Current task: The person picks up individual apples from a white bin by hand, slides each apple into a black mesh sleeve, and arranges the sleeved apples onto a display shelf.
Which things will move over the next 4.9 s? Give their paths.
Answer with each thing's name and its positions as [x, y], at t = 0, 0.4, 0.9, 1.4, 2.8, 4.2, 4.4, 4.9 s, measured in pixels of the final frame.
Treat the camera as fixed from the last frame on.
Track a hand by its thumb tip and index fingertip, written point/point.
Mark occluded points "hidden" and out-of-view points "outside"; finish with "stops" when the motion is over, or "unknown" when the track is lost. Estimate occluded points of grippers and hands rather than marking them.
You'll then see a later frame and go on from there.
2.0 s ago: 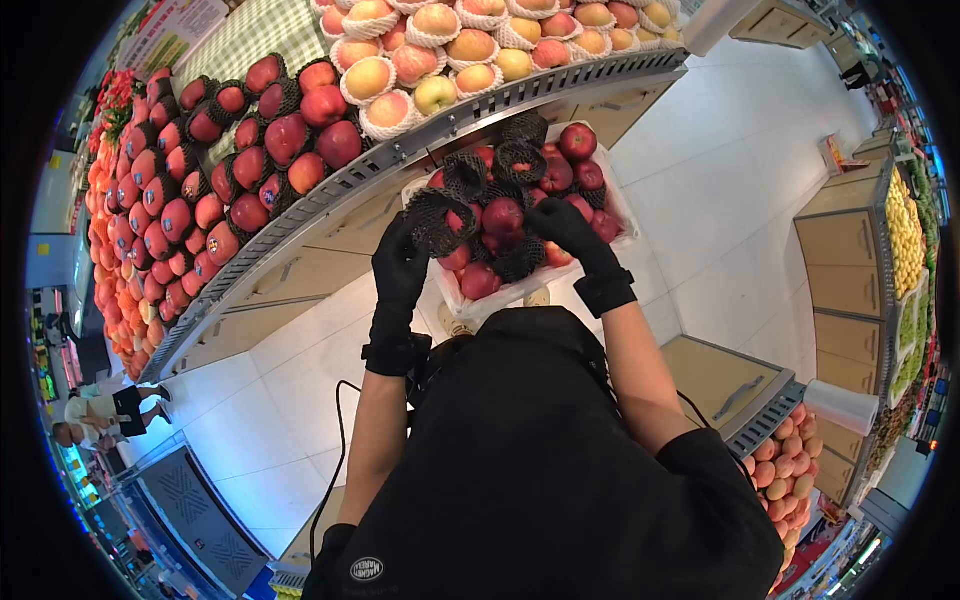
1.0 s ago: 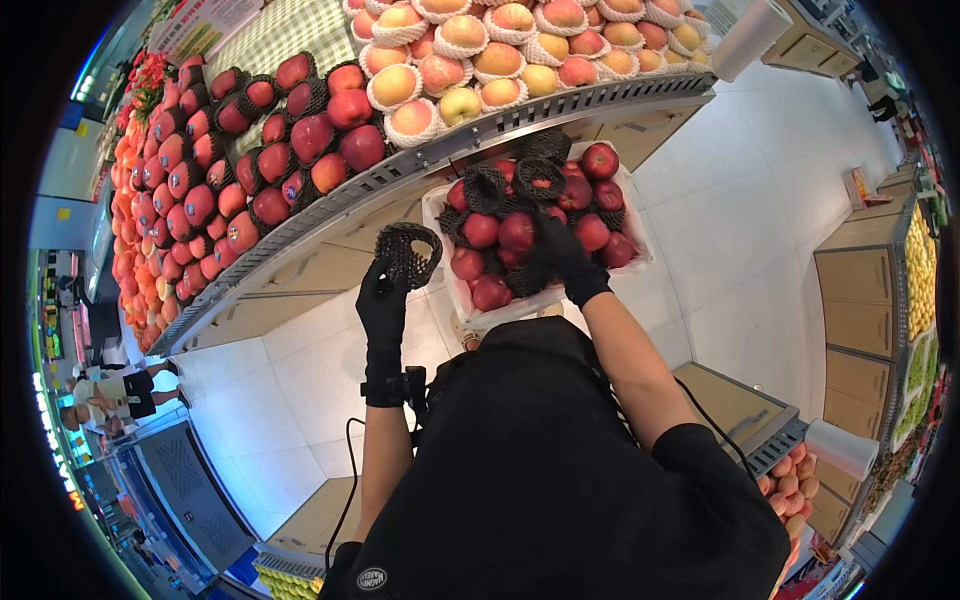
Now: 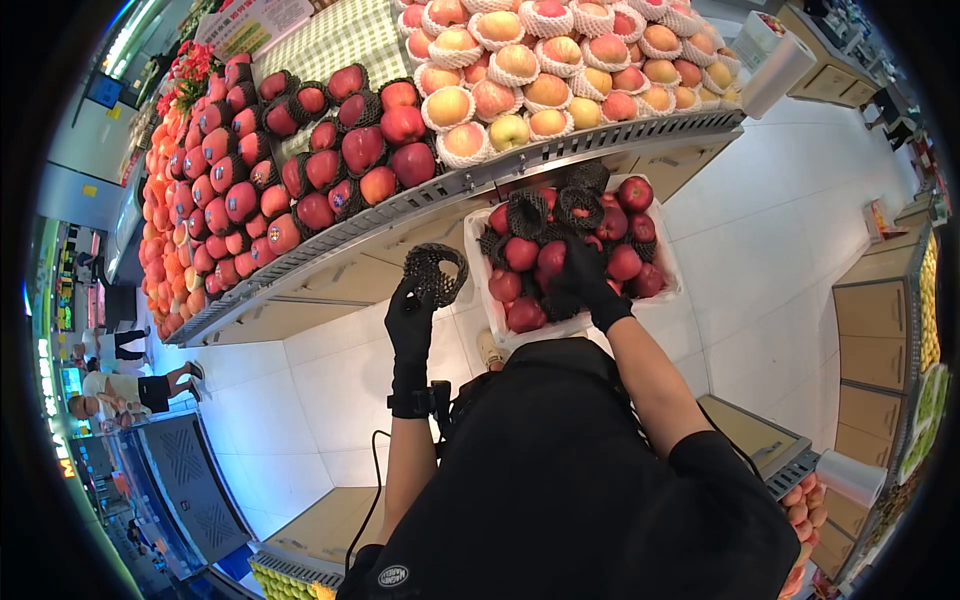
dark red apple: [554, 259] [572, 206] [606, 168] [583, 206] [582, 184] [501, 219] [517, 218] [509, 227]
black mesh sleeve: [435, 274] [446, 253] [449, 229] [446, 227] [450, 225] [430, 202] [440, 196] [487, 181]
left hand: [432, 296]/[416, 279] [441, 276]/[428, 256] [444, 251]/[431, 231] [440, 249]/[426, 227] [443, 249]/[430, 225] [431, 224]/[411, 199] [441, 225]/[416, 189] [462, 244]/[473, 200]
right hand: [556, 281]/[564, 239] [566, 226]/[587, 185] [572, 195]/[605, 153] [628, 196]/[556, 194] [545, 224]/[583, 164] [481, 261]/[523, 176] [509, 251]/[532, 184] [490, 268]/[516, 179]

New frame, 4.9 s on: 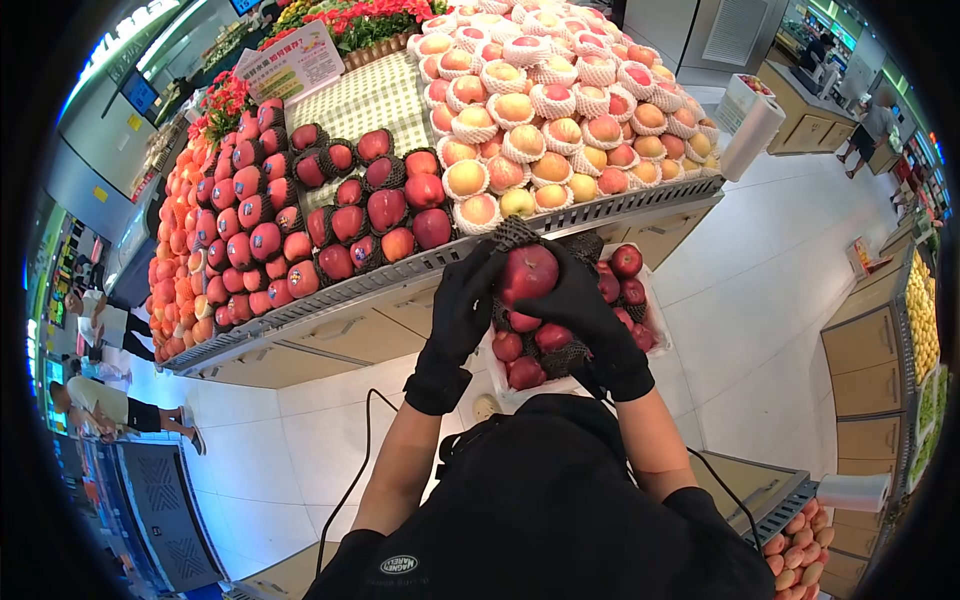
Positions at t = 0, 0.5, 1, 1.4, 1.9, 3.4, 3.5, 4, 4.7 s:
dark red apple: [528, 276] [537, 269] [550, 265] [560, 274] [553, 308] [343, 366] [336, 357] [327, 278] [341, 234]
black mesh sleeve: [510, 240] [516, 246] [538, 249] [548, 254] [540, 286] [336, 351] [329, 340] [321, 263] [332, 225]
left hand: [485, 293]/[500, 254] [494, 282]/[477, 247] [530, 283]/[521, 257] [529, 270]/[541, 254] [542, 308]/[534, 288] [336, 367]/[345, 346] [326, 356]/[336, 336] [322, 283]/[322, 268] [352, 245]/[336, 219]
right hand: [514, 307]/[533, 239] [515, 299]/[545, 235] [532, 292]/[561, 234] [583, 266]/[589, 232] [572, 275]/[567, 268] [362, 345]/[369, 333] [351, 334]/[356, 323] [350, 263]/[352, 260] [338, 242]/[362, 211]

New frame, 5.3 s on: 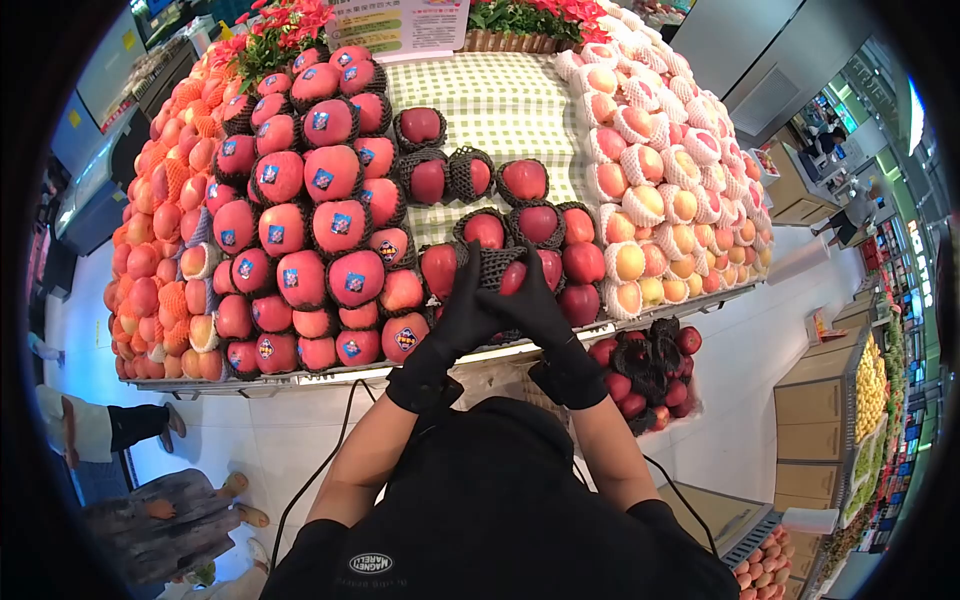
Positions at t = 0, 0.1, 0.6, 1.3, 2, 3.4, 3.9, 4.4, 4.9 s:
dark red apple: [506, 274] [500, 266] [453, 203] [430, 210] [437, 218] stops
black mesh sleeve: [497, 264] [489, 255] [443, 195] [422, 202] [433, 201] stops
left hand: [520, 314]/[476, 236] [512, 312]/[468, 233] [431, 292]/[428, 268] [413, 292]/[415, 263] [404, 276]/[407, 250] [439, 270]/[439, 250] [441, 270]/[440, 251] [443, 269]/[442, 251] [434, 270]/[433, 253]
right hand: [483, 294]/[520, 243] [476, 285]/[515, 237] [434, 218]/[472, 178] [408, 224]/[451, 184] [511, 197]/[519, 188] [481, 232]/[491, 201] [471, 236]/[481, 204] [472, 236]/[482, 204] [473, 226]/[486, 195]

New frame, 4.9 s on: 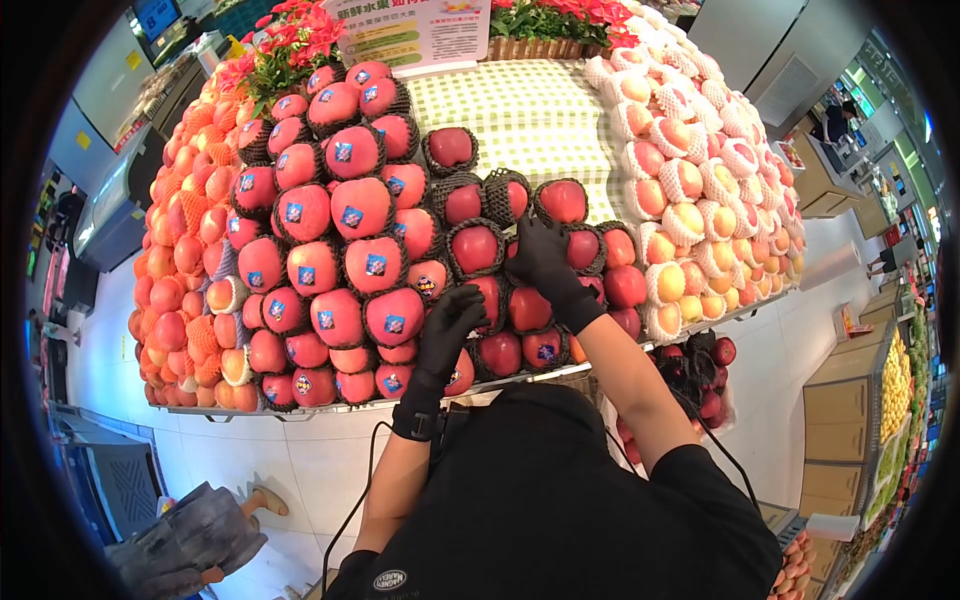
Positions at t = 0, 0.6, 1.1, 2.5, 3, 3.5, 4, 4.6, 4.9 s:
left hand: [477, 310]/[475, 292] [480, 305]/[479, 286] [481, 310]/[479, 292] [465, 314]/[461, 296] [462, 306]/[459, 289] [448, 270]/[446, 251] [448, 259]/[450, 243] [453, 250]/[467, 274] [447, 218]/[462, 239]
right hand: [513, 256]/[526, 223] [512, 264]/[524, 228] [517, 273]/[518, 241] [490, 213]/[493, 178] [504, 209]/[502, 170] [517, 225]/[494, 188] [542, 185]/[538, 168] [612, 289]/[609, 294] [619, 351]/[617, 347]

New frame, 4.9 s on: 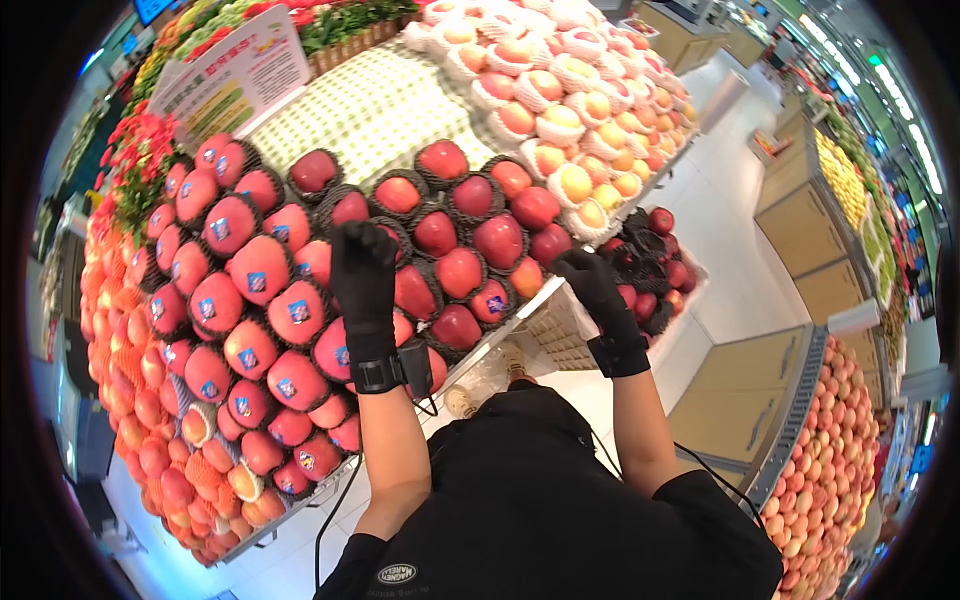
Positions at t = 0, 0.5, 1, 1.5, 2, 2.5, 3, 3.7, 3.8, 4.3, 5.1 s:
large red apple: [660, 222] [660, 222] [660, 222] [660, 222] [660, 222] [658, 217] [666, 215] [681, 236] [677, 235] [601, 239] [532, 216]
left hand: [332, 231]/[354, 242] [472, 273]/[491, 282] [537, 240]/[551, 247] [589, 254]/[592, 255] [602, 270]/[599, 271] [592, 260]/[591, 263] [588, 257]/[589, 259] [568, 253]/[569, 247] [567, 251]/[570, 246] [525, 261]/[532, 256] [562, 245]/[531, 206]
right hand: [558, 266]/[554, 263] [623, 287]/[621, 283] [669, 295]/[670, 289] [687, 276]/[689, 276] [671, 231]/[688, 218] [656, 225]/[668, 211] [660, 222]/[676, 209] [683, 245]/[691, 227] [682, 244]/[685, 226] [606, 256]/[614, 219] [587, 263]/[594, 161]

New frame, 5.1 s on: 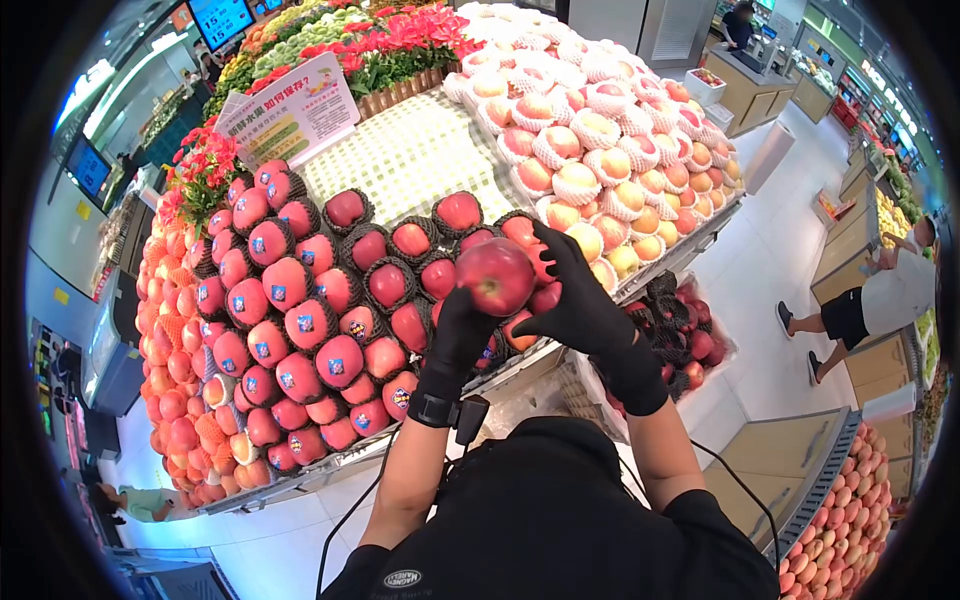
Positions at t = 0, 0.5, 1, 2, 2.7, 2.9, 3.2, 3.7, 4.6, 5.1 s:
large red apple: [495, 276] [454, 267] [508, 279] [666, 298] [735, 347] [738, 355] [732, 353] [667, 317] [566, 282] [540, 288]
black mesh sleeve: [635, 329] [635, 329] [635, 329] [635, 329] [635, 329] [637, 328] [640, 319] [615, 293] [543, 266] [513, 266]
left hand: [514, 306]/[493, 266] [500, 298]/[465, 264] [465, 280]/[523, 287] [572, 296]/[583, 315] [625, 339]/[631, 333] [630, 332]/[637, 322] [633, 324]/[632, 310] [611, 298]/[607, 274] [538, 303]/[537, 269] [505, 294]/[498, 278]
right hand: [517, 327]/[535, 229] [535, 318]/[550, 224] [500, 322]/[519, 238] [678, 301]/[672, 283] [750, 351]/[738, 336] [750, 360]/[741, 344] [744, 356]/[733, 341] [683, 320]/[670, 300] [554, 286]/[575, 255] [546, 284]/[538, 268]

